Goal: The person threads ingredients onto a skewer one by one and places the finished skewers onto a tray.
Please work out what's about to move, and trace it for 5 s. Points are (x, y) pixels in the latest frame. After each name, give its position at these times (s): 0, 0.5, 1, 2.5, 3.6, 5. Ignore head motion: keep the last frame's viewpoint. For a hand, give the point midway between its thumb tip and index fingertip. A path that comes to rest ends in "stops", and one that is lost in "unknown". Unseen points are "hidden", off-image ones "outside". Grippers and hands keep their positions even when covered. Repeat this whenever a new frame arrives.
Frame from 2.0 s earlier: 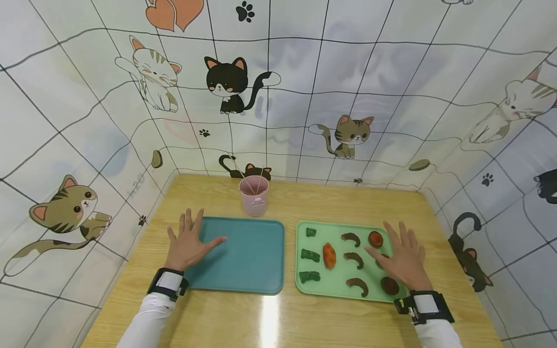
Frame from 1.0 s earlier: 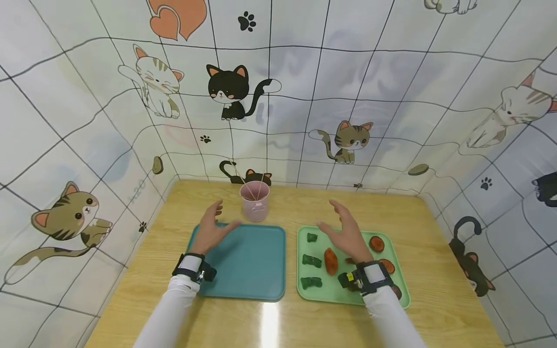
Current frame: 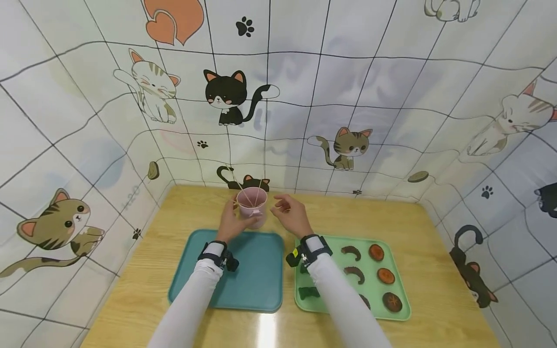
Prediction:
thin wooden skewer: hidden (260, 205) (259, 205) (289, 230) (287, 258) (274, 260)
left hand: (252, 204) (253, 202) (253, 202) (268, 245) (276, 272) (265, 277)
right hand: (276, 203) (268, 202) (267, 198) (314, 219) (308, 246) (334, 269)

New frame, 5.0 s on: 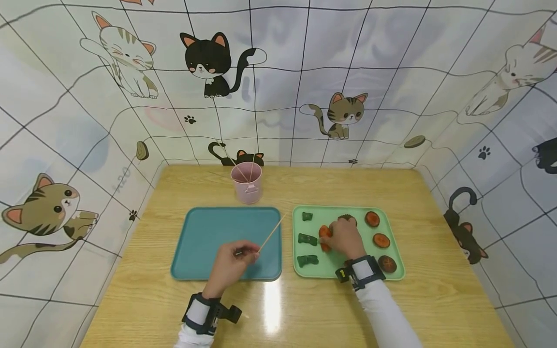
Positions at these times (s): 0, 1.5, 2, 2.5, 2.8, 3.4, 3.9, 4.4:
orange toy chicken wing: (326, 238) (321, 211) (317, 212) (318, 212) (318, 213) (317, 215) (312, 223) (306, 230)
thin wooden skewer: (270, 236) (297, 243) (297, 244) (297, 243) (297, 242) (300, 241) stops
left hand: (262, 253) (285, 268) (286, 268) (287, 266) (288, 266) (290, 268) (291, 265) (295, 262)
right hand: (330, 241) (327, 207) (323, 207) (323, 208) (323, 208) (321, 212) (315, 220) (310, 229)

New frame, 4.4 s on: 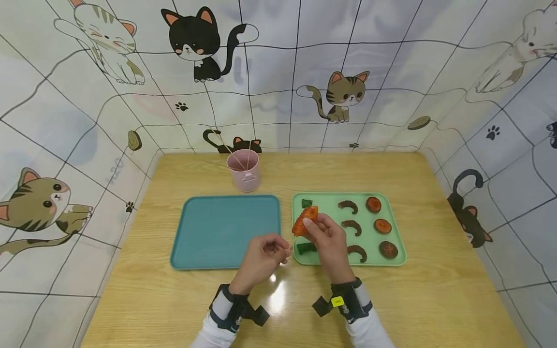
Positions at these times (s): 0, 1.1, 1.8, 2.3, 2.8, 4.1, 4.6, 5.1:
orange toy chicken wing: (305, 220) (271, 207) (214, 206) (198, 215) (193, 219) stops
thin wooden skewer: (299, 229) (265, 216) (210, 218) (194, 225) (188, 230) (187, 231) hidden hidden
left hand: (293, 253) (262, 238) (211, 234) (195, 240) (189, 246) (192, 233) (219, 195) (236, 172)
right hand: (308, 219) (293, 202) (279, 219) (285, 230) (285, 231) (284, 226) (279, 189) (268, 151)

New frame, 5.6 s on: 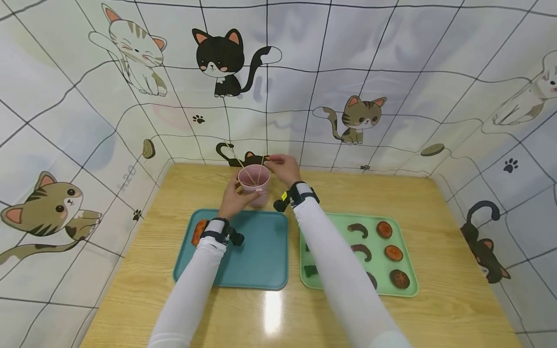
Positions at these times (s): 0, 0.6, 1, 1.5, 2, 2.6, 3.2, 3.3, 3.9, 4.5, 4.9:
thin wooden skewer: (261, 169) (261, 172) (269, 166) (280, 159) (303, 160) (303, 224) (300, 245) (301, 246) (296, 251) (295, 253) (289, 246)
left hand: (256, 180) (256, 181) (256, 181) (256, 182) (242, 198) (274, 247) (281, 270) (282, 272) (279, 280) stops
right hand: (271, 160) (268, 158) (278, 151) (293, 141) (319, 148) (322, 209) (316, 231) (316, 233) (310, 238) (310, 238) (319, 223)

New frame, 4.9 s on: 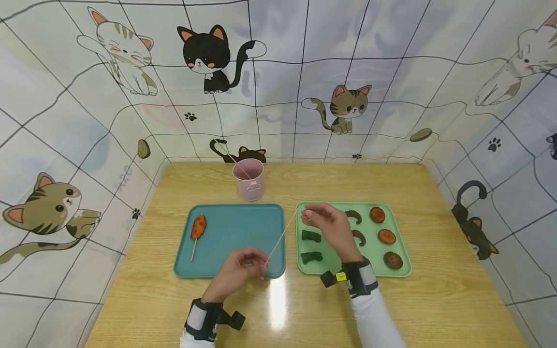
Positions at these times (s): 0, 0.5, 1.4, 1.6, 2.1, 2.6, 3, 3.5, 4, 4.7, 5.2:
thin wooden skewer: (282, 235) (280, 235) (279, 237) (281, 239) (289, 244) (290, 243) (290, 240) (283, 239) (283, 229) (276, 228) (277, 228)
green toy pepper piece: (311, 236) (311, 236) (310, 219) (313, 214) (311, 207) (307, 207) (302, 212) (282, 232) (272, 243) stops
right hand: (310, 211) (316, 226) (315, 222) (318, 214) (319, 206) (317, 209) (313, 216) (292, 236) (282, 246) (316, 239) (317, 256)

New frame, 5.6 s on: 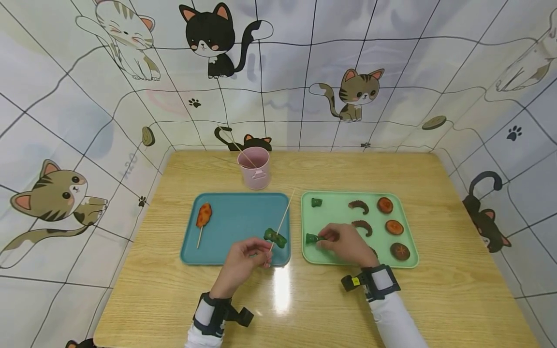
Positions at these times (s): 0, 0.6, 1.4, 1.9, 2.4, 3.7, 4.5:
thin wooden skewer: (282, 220) (287, 224) (296, 226) (296, 226) (295, 226) (292, 222) (287, 221)
green toy pepper piece: (275, 238) (280, 240) (288, 242) (287, 242) (285, 242) (283, 240) (278, 240)
green toy pepper piece: (315, 239) (322, 202) (319, 191) (314, 196) (312, 197) (292, 224) (287, 224)
left hand: (274, 251) (277, 254) (285, 256) (285, 255) (282, 256) (282, 254) (277, 254)
right hand: (321, 241) (329, 203) (327, 194) (323, 198) (321, 201) (300, 227) (315, 207)

